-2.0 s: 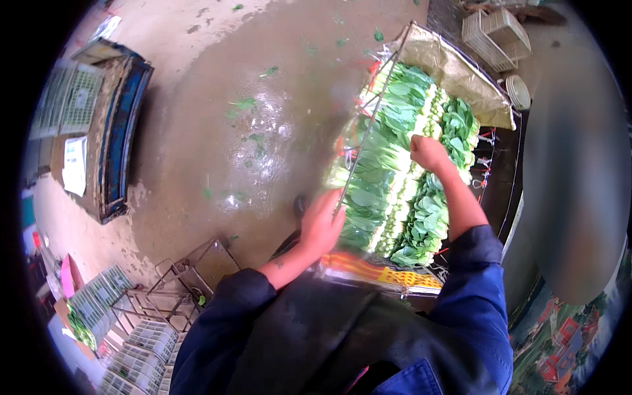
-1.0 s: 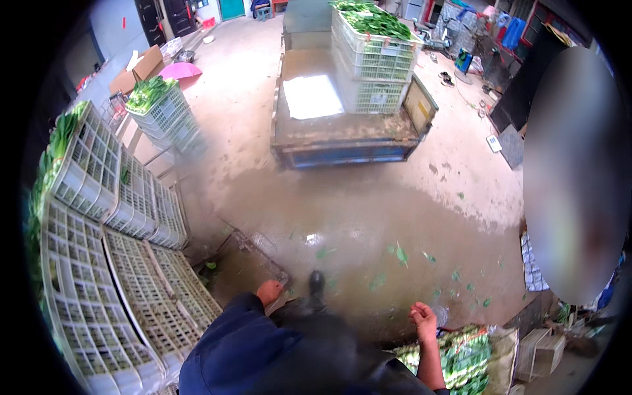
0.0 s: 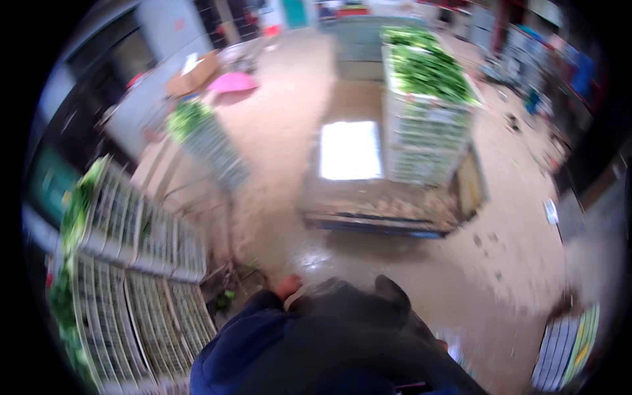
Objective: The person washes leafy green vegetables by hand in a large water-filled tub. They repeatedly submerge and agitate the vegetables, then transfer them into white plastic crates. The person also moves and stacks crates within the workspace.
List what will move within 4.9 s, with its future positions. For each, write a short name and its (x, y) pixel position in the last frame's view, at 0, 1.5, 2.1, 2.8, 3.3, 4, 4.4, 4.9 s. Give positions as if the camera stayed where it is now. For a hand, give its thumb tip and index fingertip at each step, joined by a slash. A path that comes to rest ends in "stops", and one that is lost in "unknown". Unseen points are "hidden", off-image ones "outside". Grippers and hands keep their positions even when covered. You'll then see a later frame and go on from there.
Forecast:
left hand: (304, 282)/(304, 279) (346, 287)/(335, 290) (341, 305)/(331, 304) (349, 335)/(341, 337) (370, 380)/(367, 381) outside outside (129, 362)/(129, 356)
right hand: (425, 346)/(426, 343) (429, 144)/(426, 148) (366, 224)/(363, 226) (371, 230)/(368, 228) (304, 233)/(303, 229) (253, 315)/(256, 311) (214, 322)/(215, 321) (170, 381)/(170, 370)

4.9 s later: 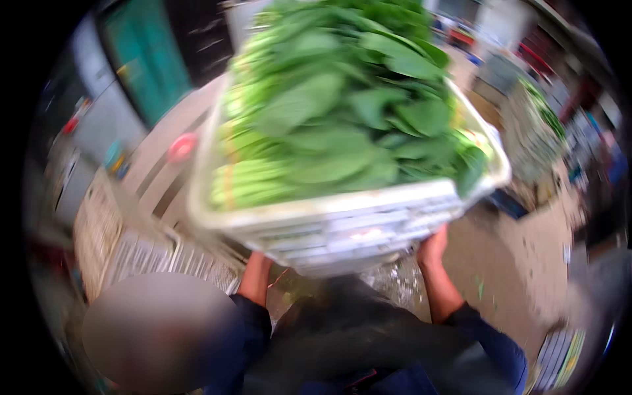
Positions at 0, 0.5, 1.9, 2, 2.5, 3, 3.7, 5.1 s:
white slotted plastic crate: (346, 168) (346, 168) (346, 168) (346, 168) (346, 168) (346, 168) (334, 159) (391, 173)
cream slotted plastic crate: (341, 249) (341, 249) (341, 249) (341, 249) (341, 249) (341, 249) (321, 230) (353, 214)
cream slotted plastic crate: (363, 213) (363, 213) (363, 213) (363, 213) (363, 213) hidden hidden (325, 207)
pile of bundled bok choy: (341, 109) (341, 109) (341, 109) (341, 109) (341, 109) (341, 109) (338, 100) (422, 139)
left hand: (258, 214)/(261, 206) (259, 222)/(263, 215) (280, 74)/(283, 70) (284, 77)/(287, 70) (293, 85)/(299, 71) (291, 87)/(293, 78) (288, 92)/(296, 90) (340, 87)/(353, 92)
right hand: (440, 218)/(433, 207) (439, 212)/(417, 208) (405, 336)/(422, 321) (393, 338)/(412, 324) (367, 332)/(399, 331) (343, 297)/(357, 318) (345, 312)/(354, 335) (398, 309)/(408, 334)

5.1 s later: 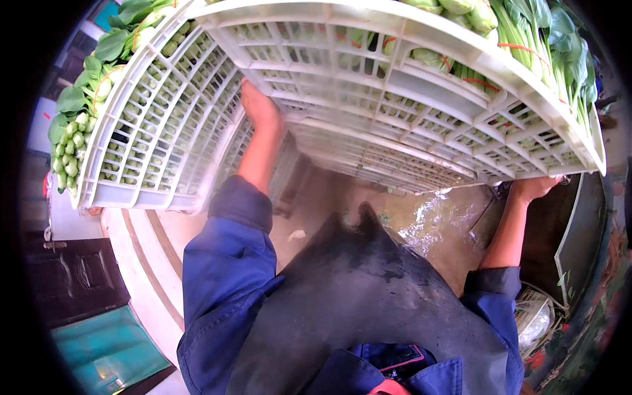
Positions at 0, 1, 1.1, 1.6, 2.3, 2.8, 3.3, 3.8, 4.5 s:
white slotted plastic crate: (405, 84) (436, 63) (436, 67) (421, 60) (422, 51) (445, 35) (467, 27) (488, 11) (498, 25)
cream slotted plastic crate: (380, 148) (419, 130) (420, 131) (409, 130) (430, 108) (467, 100) (551, 155) stops
cream slotted plastic crate: (370, 174) (403, 153) (403, 154) (399, 154) (418, 135) (445, 131) (515, 173) stops
pile of bundled bok choy: (504, 44) (436, 19) (437, 21) (423, 12) outside outside outside outside outside
left hand: (246, 79)/(260, 68) (264, 89)/(263, 79) (266, 90)/(265, 80) (262, 93)/(264, 84) (330, 119)/(321, 107) (296, 122)/(282, 114) (256, 6)/outside outside outside
right hand: (530, 151)/(553, 155) (529, 109)/(539, 107) (519, 110)/(541, 110) (520, 110)/(539, 112) (510, 53)/(520, 50) (522, 48)/(512, 40) (530, 7)/outside (528, 0)/outside (564, 23)/(553, 8)

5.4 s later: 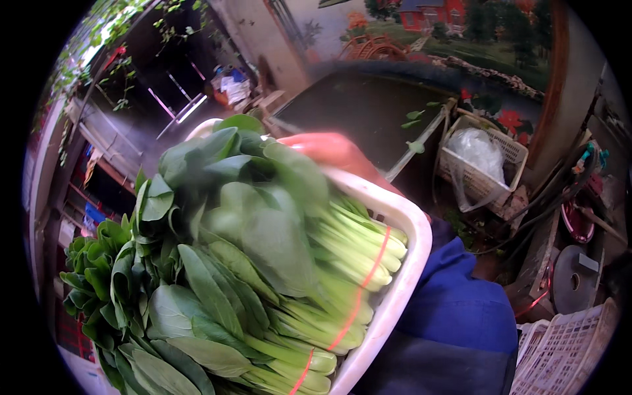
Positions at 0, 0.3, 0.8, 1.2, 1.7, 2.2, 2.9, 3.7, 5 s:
white slotted plastic crate: (262, 281) (333, 181) (383, 147) (391, 130) (414, 114) (410, 123) (393, 117) (379, 120) (373, 128)
pile of bundled bok choy: (227, 272) (313, 170) (379, 145) (387, 123) (407, 109) (385, 99) (368, 100) hidden hidden
left hand: (162, 293)/(176, 279) (222, 207)/(239, 199) (276, 177)/(292, 171) (307, 156)/(323, 149) (337, 134)/(347, 129) (327, 144)/(341, 144) (366, 137)/(351, 135) (356, 134)/(343, 134) (350, 146)/(338, 144)
right hand: (314, 159)/(291, 161) (377, 96)/(364, 95) (442, 114)/(434, 113) (472, 107)/(465, 108) (482, 107)/(476, 108) (466, 101)/(465, 101) (427, 92)/(432, 92) (409, 90)/(418, 92) (398, 101)/(409, 103)

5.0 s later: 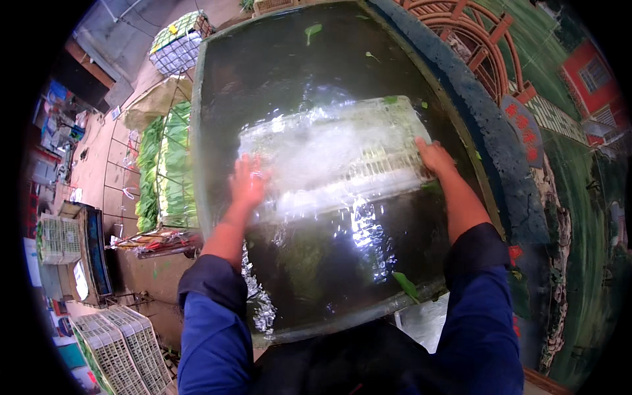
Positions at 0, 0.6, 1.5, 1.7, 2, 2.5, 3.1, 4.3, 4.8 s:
white slotted plastic crate: (336, 160) (330, 145) (333, 144) (331, 142) (335, 147) (368, 271) (323, 353) outside outside
left hand: (271, 174)/(258, 155) (248, 220)/(242, 213) (215, 158)/(221, 161) (167, 164)/(182, 166) (112, 160)/(125, 156) (139, 123)/(165, 115) (75, 84)/(184, 113) (252, 351)/(259, 348) (222, 372)/(232, 367)
right hand: (422, 138)/(438, 146) (433, 182)/(440, 175) (455, 136)/(459, 151) (485, 130)/(483, 145) (561, 175)/(553, 191) outside outside outside outside

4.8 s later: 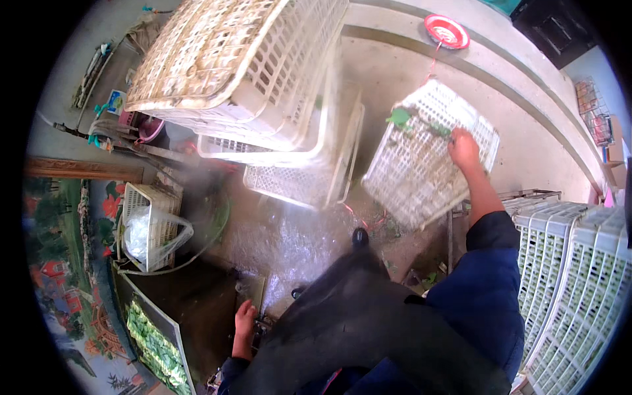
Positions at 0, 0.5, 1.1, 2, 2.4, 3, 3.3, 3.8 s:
white slotted plastic crate: (432, 153) (403, 139) (403, 139) hidden hidden hidden hidden hidden
banded bunch of bok choy: hidden hidden hidden (188, 338) (191, 333) (197, 311) (193, 305) (187, 287)
left hand: (252, 308)/(251, 301) (264, 311)/(261, 302) (251, 319)/(249, 312) (249, 361)/(247, 359) (251, 358)/(246, 357) (252, 356)/(248, 354) (259, 357)/(255, 355) (261, 366)/(257, 362)
right hand: (454, 143)/(455, 138) (407, 243)/(410, 240) (391, 235)/(399, 237) (187, 335)/(189, 321) (191, 331)/(197, 325) (204, 314)/(193, 300) (200, 308)/(192, 298) (195, 298)/(196, 295)

